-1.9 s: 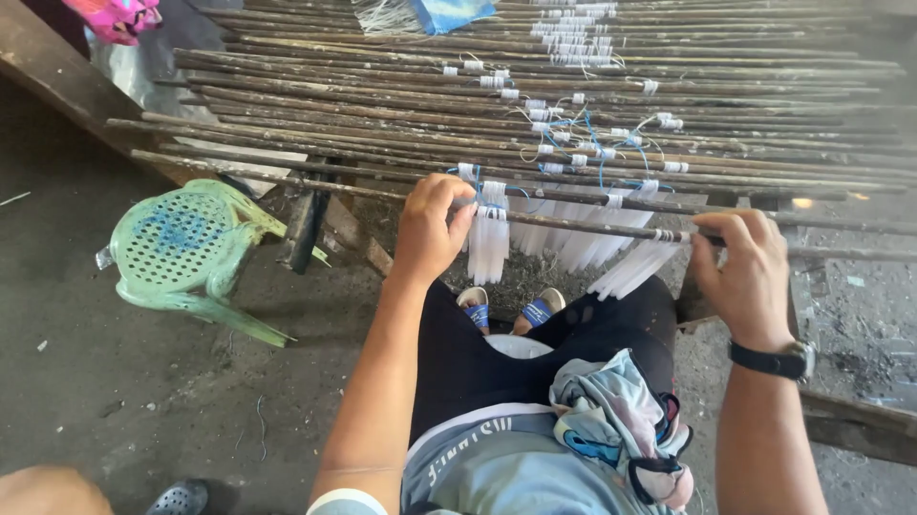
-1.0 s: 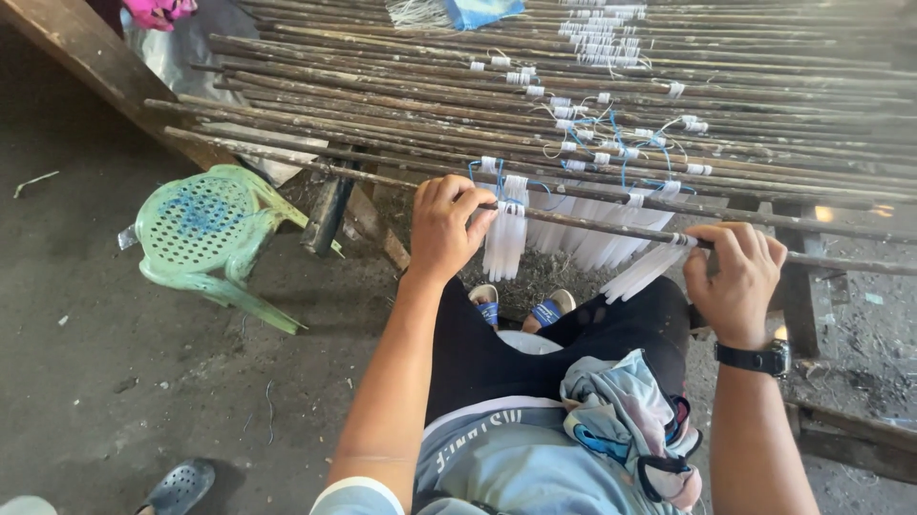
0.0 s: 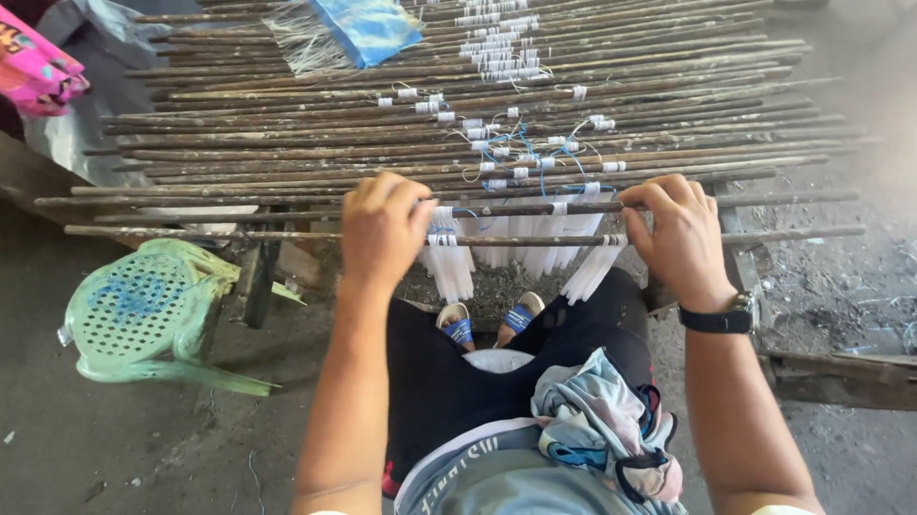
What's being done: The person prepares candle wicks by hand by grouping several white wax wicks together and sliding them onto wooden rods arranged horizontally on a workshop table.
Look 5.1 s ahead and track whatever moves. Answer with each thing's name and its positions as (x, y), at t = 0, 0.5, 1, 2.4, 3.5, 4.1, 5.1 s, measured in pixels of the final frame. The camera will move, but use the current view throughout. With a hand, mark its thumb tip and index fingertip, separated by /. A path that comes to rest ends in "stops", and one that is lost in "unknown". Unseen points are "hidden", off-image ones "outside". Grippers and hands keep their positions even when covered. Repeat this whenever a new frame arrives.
wooden rod with white wicks: (467, 212) (463, 212) (455, 242) stops
wooden rod with white wicks: (433, 196) (433, 196) (424, 196) (419, 237) stops
left hand: (431, 205)/(427, 198) (392, 211)/(381, 214) (407, 210)/(387, 197) stops
right hand: (625, 216)/(628, 201) (624, 214)/(626, 199) (622, 208)/(633, 181) (615, 203)/(622, 171) (607, 208)/(614, 188) (611, 208)/(617, 189) (619, 207)/(624, 184)

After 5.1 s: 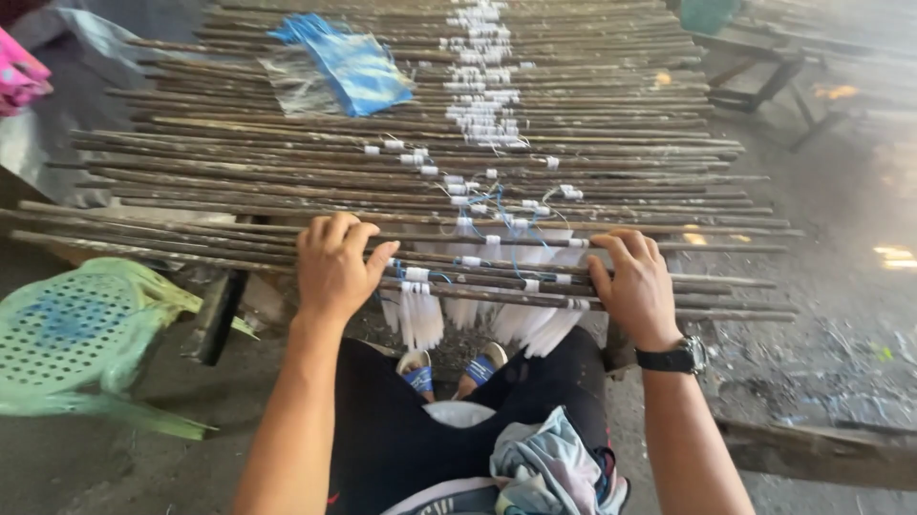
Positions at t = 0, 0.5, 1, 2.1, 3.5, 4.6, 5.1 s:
wooden rod with white wicks: (451, 239) (454, 239) (455, 243) (468, 259) stops
left hand: (392, 248)/(372, 235) (394, 246)/(373, 234) (394, 251)/(374, 241) (405, 228)/(382, 212) (411, 234)/(387, 219) (397, 204)/(392, 192) (384, 192)/(378, 184)
right hand: (590, 261)/(596, 241) (594, 259)/(599, 242) (595, 257)/(598, 241) (588, 248)/(597, 226) (572, 251)/(594, 224) (600, 216)/(603, 206) (608, 218)/(618, 203)

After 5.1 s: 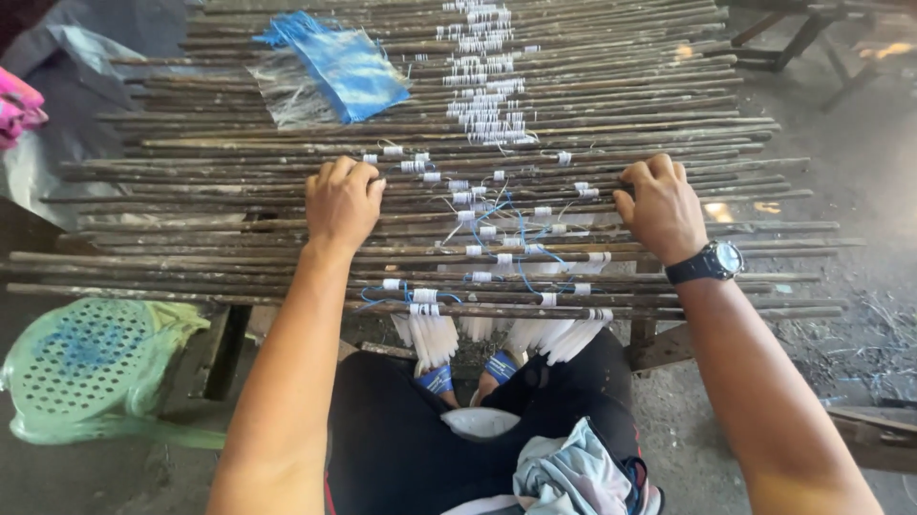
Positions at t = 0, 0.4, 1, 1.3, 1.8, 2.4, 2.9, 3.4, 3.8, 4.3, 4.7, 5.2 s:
left hand: (381, 186)/(374, 178) (380, 183)/(375, 174) (387, 190)/(377, 174) (388, 188)/(379, 172) (383, 186)/(375, 180) (385, 183)/(374, 175) (386, 185)/(377, 172) (387, 180)/(384, 172) (379, 162)/(374, 166) stops
right hand: (618, 198)/(628, 181) (617, 195)/(639, 184) (622, 195)/(639, 186) (619, 182)/(634, 177) (607, 172)/(619, 170) (602, 170)/(609, 168) (604, 171)/(610, 154) (600, 168)/(610, 157) (601, 164)/(610, 155) (594, 161)/(608, 157) (576, 176)/(574, 164) (588, 162)/(592, 153)

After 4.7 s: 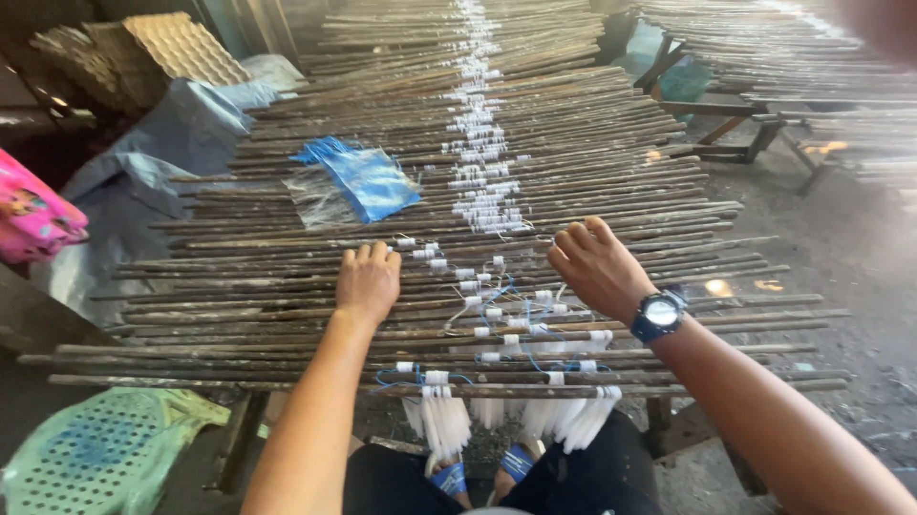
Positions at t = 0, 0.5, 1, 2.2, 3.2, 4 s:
left hand: (392, 263)/(390, 268) (390, 265)/(388, 269) (388, 261)/(388, 264) (393, 268)/(380, 258) (385, 269)/(384, 255) (390, 269)/(372, 261)
right hand: (563, 264)/(560, 255) (574, 252)/(576, 245) (570, 260)/(586, 254) (577, 274)/(579, 267) stops

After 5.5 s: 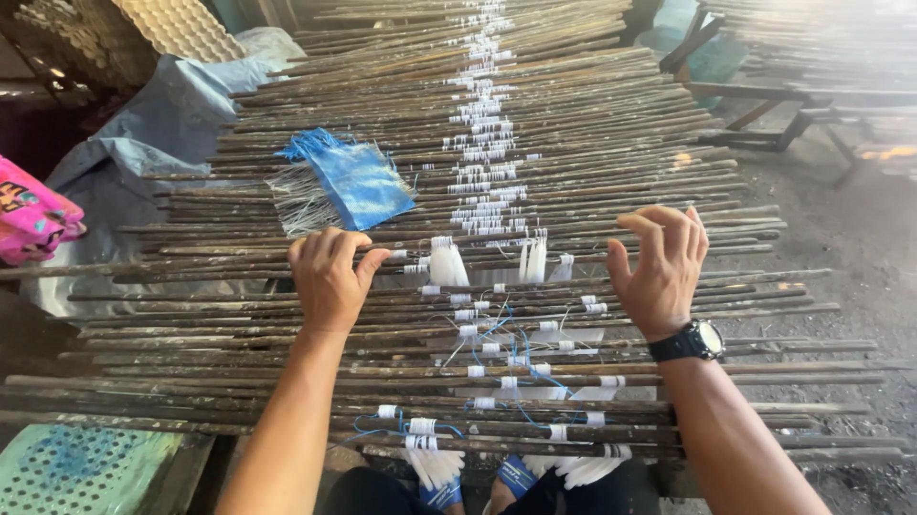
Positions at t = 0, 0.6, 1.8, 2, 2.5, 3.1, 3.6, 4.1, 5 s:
wooden rod with white wicks: (480, 239) (468, 187) (432, 116) (445, 191) (477, 451) (484, 405) (485, 407) (484, 401) (492, 398)
left hand: (390, 253)/(364, 245) (375, 205)/(341, 198) (259, 158)/(205, 152) (247, 226)/(192, 215) (363, 464)/(323, 449) (398, 425)/(364, 412) (400, 422)/(364, 410) (402, 417)/(363, 411) (408, 411)/(367, 406)
right hand: (606, 238)/(623, 218) (564, 273)/(568, 259) (634, 223)/(611, 168) (660, 290)/(604, 195) (618, 473)/(575, 444) (592, 402)/(558, 371) (595, 404)/(559, 380) (594, 400)/(564, 370) (600, 398)/(568, 370)

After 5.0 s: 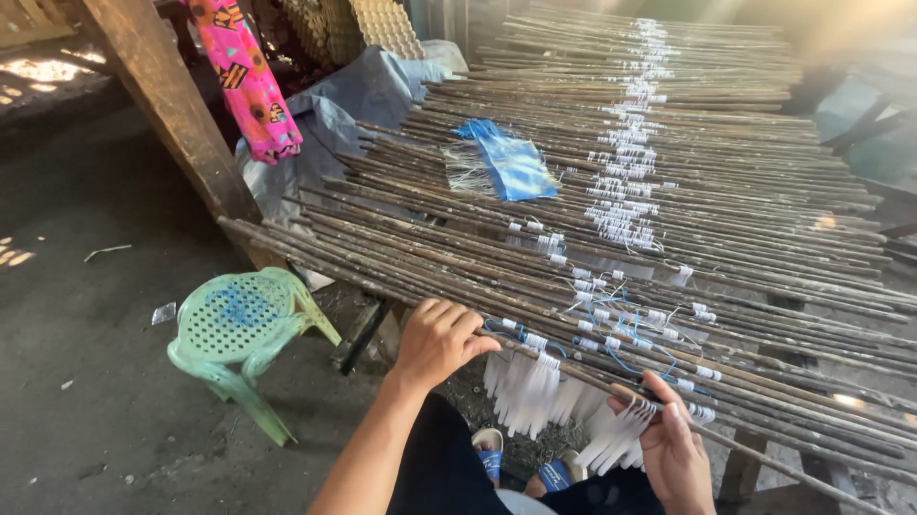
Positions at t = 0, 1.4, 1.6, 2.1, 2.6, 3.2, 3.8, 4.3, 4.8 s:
left hand: (504, 347)/(473, 331) (501, 353)/(470, 335) (502, 354)/(470, 337) (504, 351)/(474, 333) (499, 358)/(473, 341) (502, 347)/(474, 332) (506, 354)/(478, 336) (506, 354)/(486, 337) (511, 366)/(487, 347)
right hand: (672, 406)/(645, 375) (673, 413)/(648, 382) (673, 411)/(650, 379) (671, 412)/(647, 378) (664, 410)/(648, 375) (675, 413)/(652, 382) (669, 406)/(659, 364) (683, 391)/(646, 385) (669, 435)/(648, 416)

